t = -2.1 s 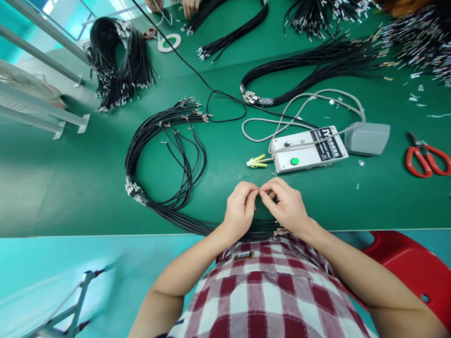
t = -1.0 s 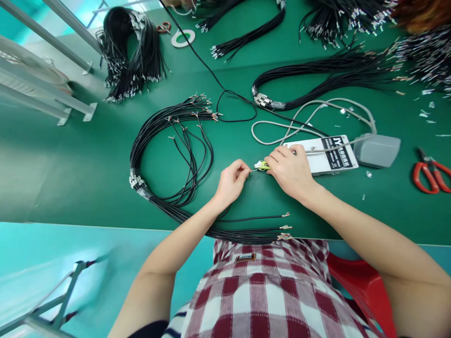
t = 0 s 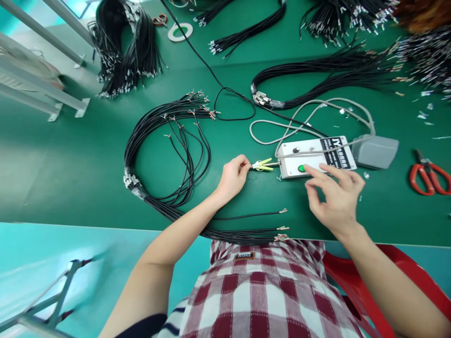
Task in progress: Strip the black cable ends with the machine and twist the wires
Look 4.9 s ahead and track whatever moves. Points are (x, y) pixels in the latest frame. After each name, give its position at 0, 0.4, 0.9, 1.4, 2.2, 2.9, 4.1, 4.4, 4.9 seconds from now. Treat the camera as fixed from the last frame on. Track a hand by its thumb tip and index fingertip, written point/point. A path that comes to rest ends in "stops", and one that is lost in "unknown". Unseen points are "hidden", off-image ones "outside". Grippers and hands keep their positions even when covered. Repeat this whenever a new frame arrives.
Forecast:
black cable: (250, 167) (241, 166) (159, 146) hidden hidden hidden hidden hidden hidden
black cable: (252, 215) (252, 215) (252, 215) (276, 204) (268, 196) (263, 195) stops
left hand: (249, 166)/(250, 170) (242, 165)/(240, 169) (165, 142)/(157, 140) (281, 210)/(279, 206) (273, 196)/(269, 196) (271, 195)/(264, 183) stops
right hand: (312, 183)/(308, 182) (308, 185)/(303, 183) (280, 214)/(278, 213) (282, 207)/(282, 195) (274, 195)/(274, 197) (268, 194)/(265, 192) (271, 194)/(273, 197) (279, 191)/(280, 194) (268, 191)/(264, 194)

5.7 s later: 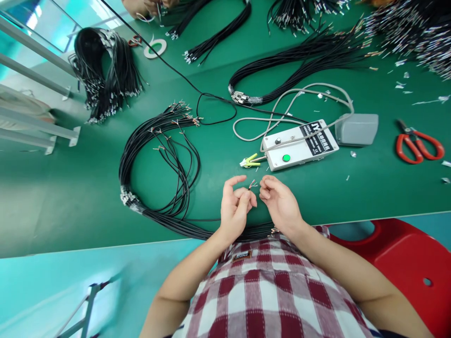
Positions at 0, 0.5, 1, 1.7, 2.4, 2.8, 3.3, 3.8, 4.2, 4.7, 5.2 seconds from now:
black cable: (251, 187) (250, 190) (257, 192) (249, 188) (246, 186) (246, 185) (233, 172) (235, 167) (236, 166) (235, 167) (134, 154)
left hand: (250, 190)/(244, 180) (252, 191)/(249, 181) (259, 190)/(256, 189) (252, 184)/(248, 189) (248, 180)/(243, 185) (244, 186)/(248, 188) (237, 167)/(233, 171) (237, 163)/(234, 166) (235, 164)/(235, 166) (233, 165)/(234, 166) (119, 138)/(123, 147)
right hand: (264, 181)/(264, 183) (251, 186)/(252, 190) (256, 191)/(257, 195) (260, 189)/(258, 182) (254, 185)/(250, 181) (249, 185)/(252, 185) (252, 160)/(251, 161) (250, 156)/(253, 163) (257, 162)/(253, 155) (292, 170)/(288, 170) (286, 186)/(284, 182)

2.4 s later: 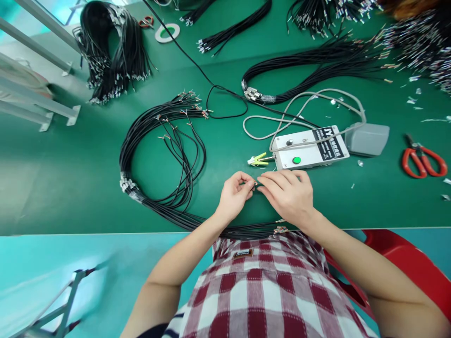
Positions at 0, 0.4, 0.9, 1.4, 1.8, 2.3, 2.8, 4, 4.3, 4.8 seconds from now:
black cable: (255, 185) (255, 184) (243, 169) (244, 164) (244, 164) (244, 164) (142, 140) hidden hidden hidden
left hand: (260, 179)/(252, 183) (253, 184)/(257, 187) (248, 165)/(242, 168) (246, 161)/(244, 163) (244, 161)/(245, 163) (242, 162)/(243, 164) (128, 122)/(132, 132) (265, 194)/(262, 196) (264, 189)/(260, 193) (264, 189)/(258, 194)
right hand: (264, 184)/(260, 180) (259, 184)/(261, 184) (263, 159)/(261, 160) (261, 155)/(263, 162) (268, 162)/(265, 155) (302, 173)/(299, 173) (295, 188)/(293, 184) (278, 190)/(272, 186) (271, 183)/(268, 182) (267, 183)/(266, 183)

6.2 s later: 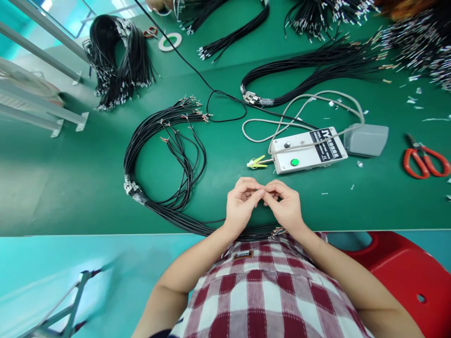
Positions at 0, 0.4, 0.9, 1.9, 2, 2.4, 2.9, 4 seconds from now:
black cable: (262, 191) (256, 191) (253, 186) (244, 166) (245, 166) (243, 167) (170, 162) hidden
left hand: (265, 190)/(263, 189) (255, 189)/(254, 193) (252, 185)/(251, 190) (245, 164)/(243, 167) (244, 164)/(243, 167) (242, 165)/(241, 168) (163, 135)/(154, 133) (270, 189)/(268, 194)
right hand: (259, 192)/(261, 197) (261, 189)/(259, 193) (258, 186)/(257, 185) (265, 164)/(260, 158) (277, 165)/(271, 157) (301, 175)/(295, 174) (296, 190)/(295, 188) (281, 187)/(280, 182)

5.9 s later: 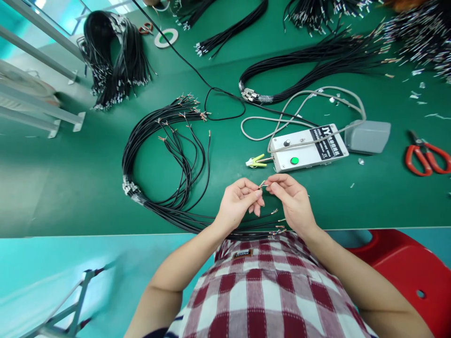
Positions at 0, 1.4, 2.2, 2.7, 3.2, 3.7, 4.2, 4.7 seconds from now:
black cable: (260, 187) (256, 187) (240, 166) (244, 166) (243, 165) hidden hidden hidden
black cable: (261, 216) (261, 216) (261, 216) (261, 216) (261, 216) (261, 216) (268, 213) (254, 195)
left hand: (266, 189)/(257, 191) (254, 185)/(256, 189) (241, 165)/(238, 169) (243, 162)/(241, 166) (242, 164)/(241, 167) (153, 135)/(154, 132) (266, 213)/(267, 214) (257, 194)/(255, 198)
right hand: (269, 184)/(268, 181) (265, 185)/(263, 187) (263, 155)/(263, 163) (263, 158)/(261, 161) (301, 172)/(298, 174) (291, 190)/(290, 189) (282, 192)/(279, 188) (258, 196)/(257, 191)

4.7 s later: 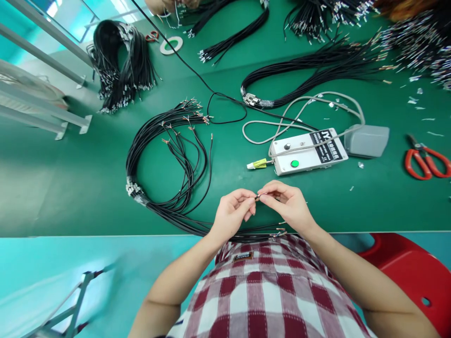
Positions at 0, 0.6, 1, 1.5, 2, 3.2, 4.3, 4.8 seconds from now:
black cable: (256, 197) (256, 192) (254, 194) (255, 195) (259, 195) (253, 189) (245, 168) (242, 169)
left hand: (258, 196)/(256, 200) (257, 192)/(255, 196) (256, 194)/(253, 197) (262, 199)/(262, 191) (258, 196)/(259, 198) (250, 189)/(252, 192) (245, 165)/(245, 168) (240, 166)/(241, 169)
right hand: (259, 198)/(259, 194) (263, 191)/(261, 190) (256, 190)/(255, 192) (256, 197)/(259, 199) (261, 197)/(261, 200) (262, 183)/(260, 184) (282, 167)/(276, 159) (302, 176)/(295, 173)

